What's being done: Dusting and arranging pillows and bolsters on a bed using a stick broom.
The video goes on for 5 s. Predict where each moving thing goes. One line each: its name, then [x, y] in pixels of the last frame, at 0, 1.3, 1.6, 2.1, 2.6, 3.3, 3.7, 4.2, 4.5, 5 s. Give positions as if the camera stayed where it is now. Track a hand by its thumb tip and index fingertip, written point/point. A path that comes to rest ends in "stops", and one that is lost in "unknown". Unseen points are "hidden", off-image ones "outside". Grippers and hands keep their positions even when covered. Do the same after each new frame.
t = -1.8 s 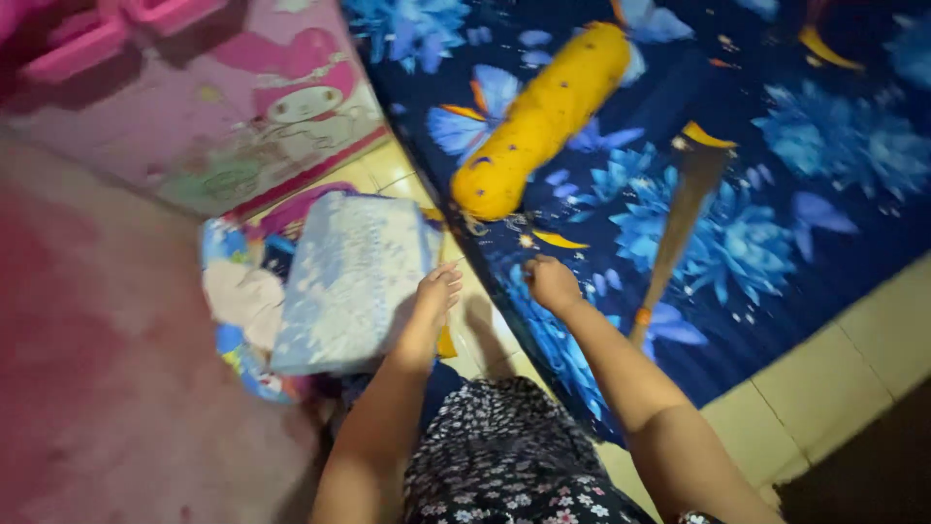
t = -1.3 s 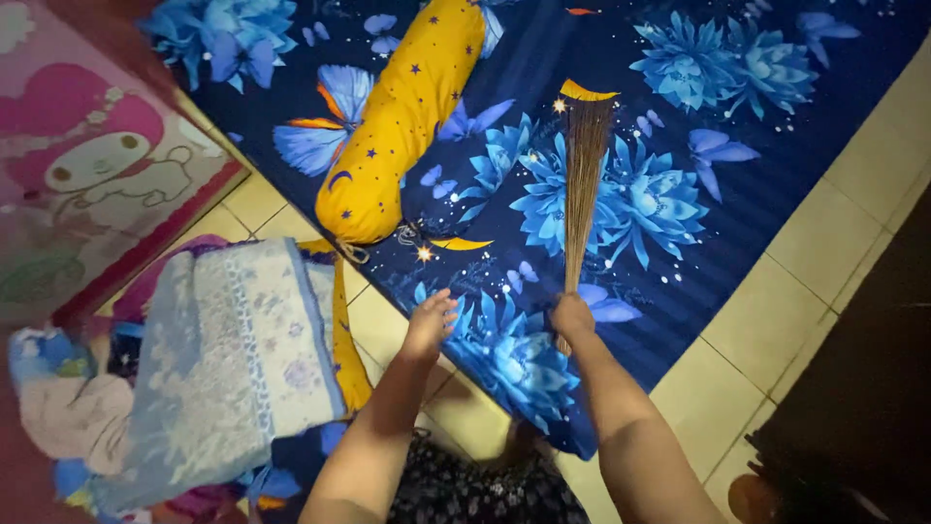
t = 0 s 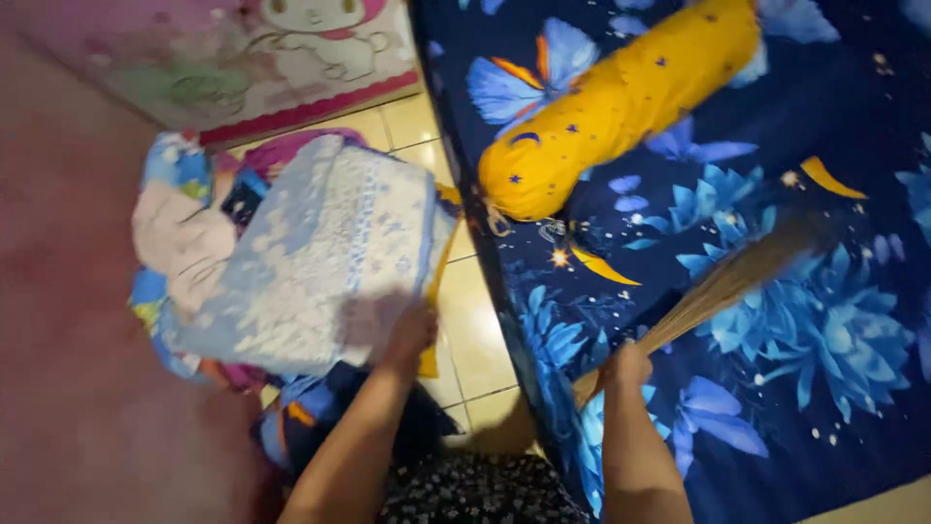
stick broom: [706, 298] [403, 236] [527, 27] [365, 285] outside outside outside outside outside outside
light blue folded blanket: [320, 262] [255, 249] [131, 296] [45, 292] [88, 380] [343, 297] [255, 292] [323, 292] [502, 278] [280, 261]
left hand: [433, 307]/[433, 314] [197, 192]/[190, 178] [54, 175]/[51, 156] outside [70, 306]/[72, 240] [286, 330]/[216, 242] [180, 258]/[115, 238] [183, 271]/[269, 291] [324, 239]/[370, 243] [247, 252]/[252, 222]
right hand: [630, 330]/[640, 334] [495, 311]/[507, 300] [410, 299]/[432, 283] [397, 318]/[411, 299] [306, 215]/[302, 47] [267, 143]/[264, 32] [465, 85]/[487, 24] [367, 217]/[364, 173] [382, 336]/[377, 316] [548, 166]/[567, 106]

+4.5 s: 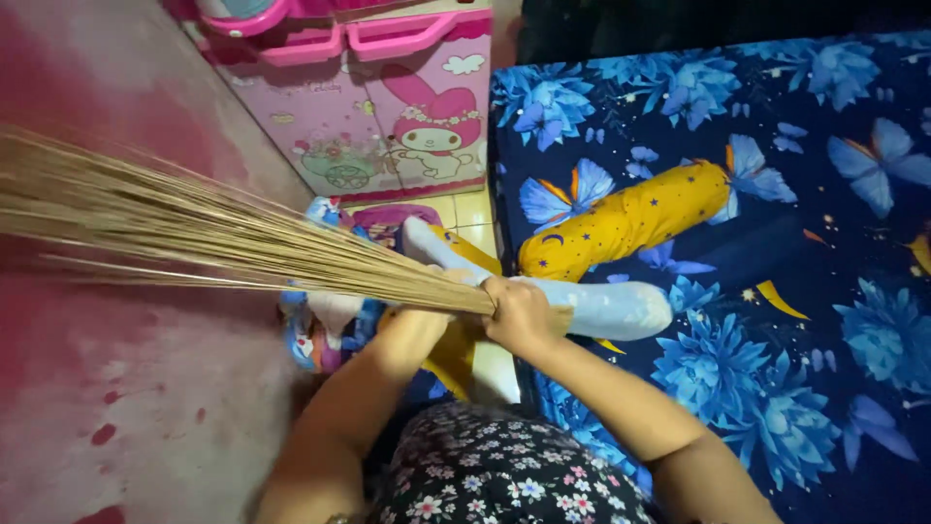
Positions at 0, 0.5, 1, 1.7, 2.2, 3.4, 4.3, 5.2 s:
stick broom: [269, 247] [641, 130] [491, 136] [488, 284] [578, 251] [827, 101] outside [597, 94]
light blue folded blanket: [560, 301] [415, 269] [310, 245] [357, 252] [405, 224] [569, 229] [578, 100] [578, 100]
left hand: [453, 257]/[472, 269] [406, 254]/[410, 238] [294, 249]/[298, 224] [340, 249]/[346, 221] [409, 210]/[413, 181] [484, 106]/[495, 106] [514, 69]/[517, 69] [480, 124]/[481, 120]
right hand: [487, 314]/[490, 299] [604, 237]/[618, 210] [554, 266]/[563, 254] [579, 327]/[578, 320] [563, 287]/[551, 317] [675, 168]/[683, 173] [686, 73]/[690, 77] [554, 163]/[553, 168]

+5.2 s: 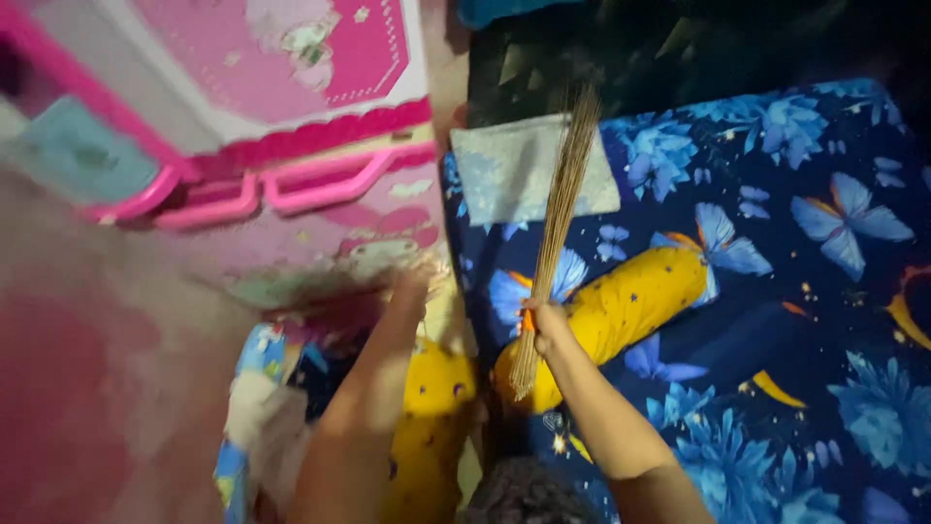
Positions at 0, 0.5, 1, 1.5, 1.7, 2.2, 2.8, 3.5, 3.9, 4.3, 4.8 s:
stick broom: [559, 218] [491, 386] [460, 435] [440, 429] [441, 435] [467, 467] [370, 497] [598, 443] [445, 422] outside [452, 482]
yellow moon-and-star pillow: [429, 422] [429, 422] [429, 422] [429, 422] [417, 417] [429, 422] [297, 434] [291, 501] [292, 521] [311, 523] [294, 512]
left hand: [433, 260]/[433, 251] [349, 406]/[351, 389] [335, 454]/[342, 447] [361, 488]/[350, 482] [372, 500]/[328, 498] [390, 483]/[378, 479] outside outside outside outside outside
right hand: [523, 299]/[522, 301] [478, 439]/[479, 439] [469, 499]/[473, 498] [473, 508]/[480, 497] [474, 514]/[481, 500] outside outside outside outside/[521, 517] outside outside

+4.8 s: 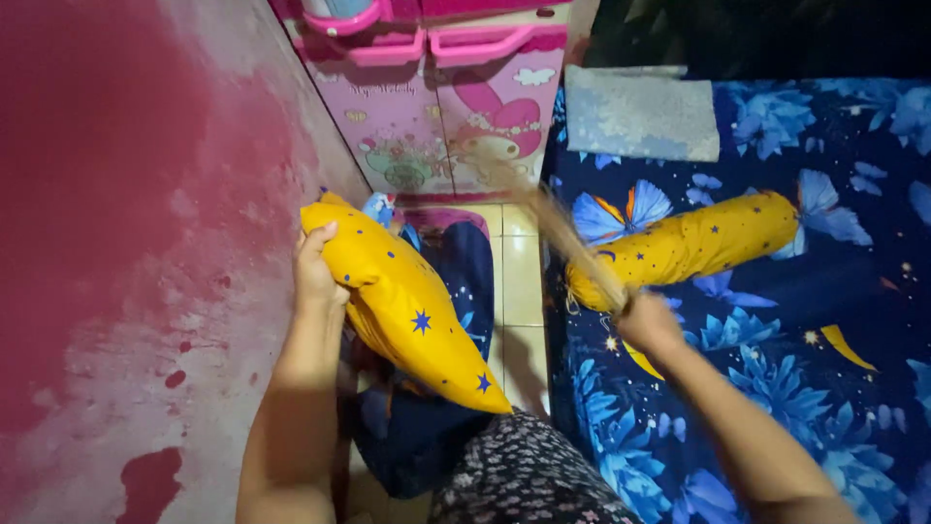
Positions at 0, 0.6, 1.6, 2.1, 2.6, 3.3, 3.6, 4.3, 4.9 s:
stick broom: [560, 233] [546, 235] [539, 175] [549, 173] [530, 312] [609, 160] [475, 319] [587, 174] [634, 261]
yellow moon-and-star pillow: [400, 301] [427, 299] [478, 334] [508, 324] [411, 269] [370, 303] [376, 294] [398, 294] [438, 325]
left hand: [331, 227]/[327, 205] [343, 230]/[337, 216] [446, 344]/[405, 278] [485, 246]/[480, 243] [369, 225]/[357, 211] [300, 247]/[307, 223] [312, 238]/[317, 212] [356, 236]/[350, 210] [439, 270]/[437, 238]
right hand: [622, 313]/[627, 300] [553, 317]/[556, 343] [510, 266]/[519, 261] [595, 307]/[612, 278] [604, 401]/[606, 385] [597, 283]/[607, 281] [538, 391]/[541, 386] [609, 317]/[616, 300] [595, 343]/[598, 346]

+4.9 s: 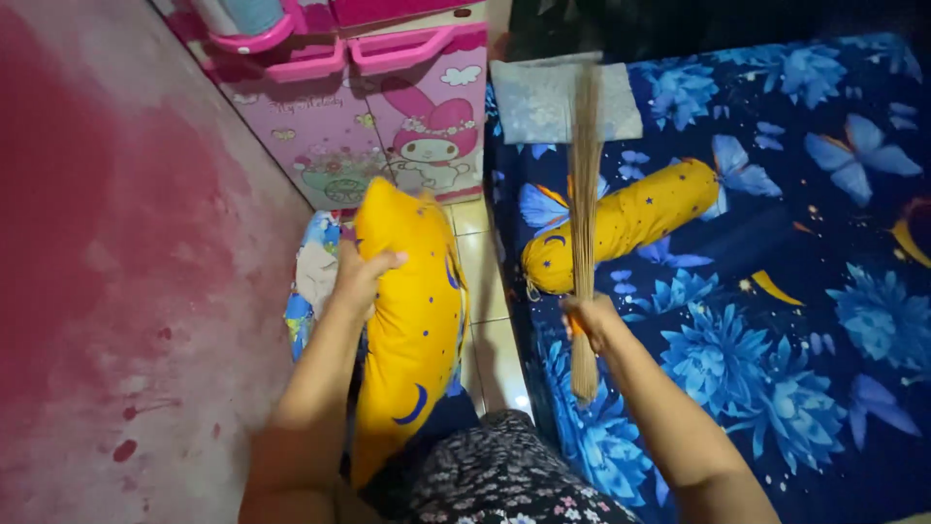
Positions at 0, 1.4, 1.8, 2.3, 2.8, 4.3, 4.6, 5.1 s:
stick broom: [585, 218] [798, 58] [840, 6] outside [705, 1] [680, 138] [680, 133] [701, 152]
yellow moon-and-star pillow: [407, 313] [627, 169] [645, 110] outside [624, 27] [587, 118] [582, 127] [587, 129]
left hand: [399, 256]/[391, 225] [609, 119]/[615, 103] [611, 51]/[626, 29] outside [564, 69]/[568, 45] [546, 117]/[541, 105] [536, 124]/[531, 110] [550, 92]/[533, 83]
right hand: [563, 303]/[566, 305] [696, 148]/[695, 152] [724, 95]/[723, 101] outside [651, 81]/[651, 86] [627, 153]/[625, 158] [631, 147]/[622, 149] [647, 164]/[643, 170]

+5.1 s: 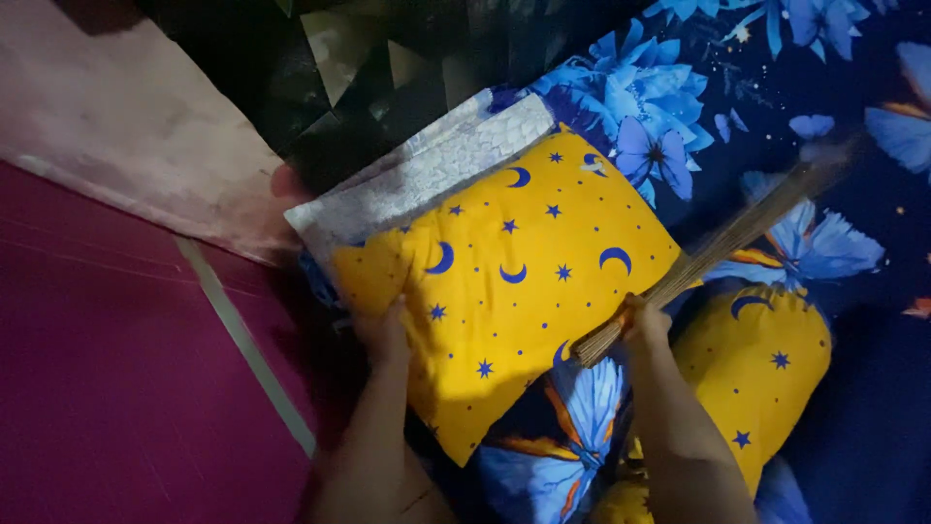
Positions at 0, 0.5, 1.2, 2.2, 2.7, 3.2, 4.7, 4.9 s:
stick broom: [720, 245] [736, 165] [652, 170] outside hidden hidden outside outside
yellow moon-and-star pillow: [502, 277] [477, 218] [460, 174] [445, 169] stops
left hand: [404, 298]/[358, 282] [352, 245]/[312, 243] [435, 304]/[391, 279] outside unknown
right hand: [629, 286]/[626, 297] [616, 241]/[620, 240] [568, 370]/[566, 366] outside outside unknown

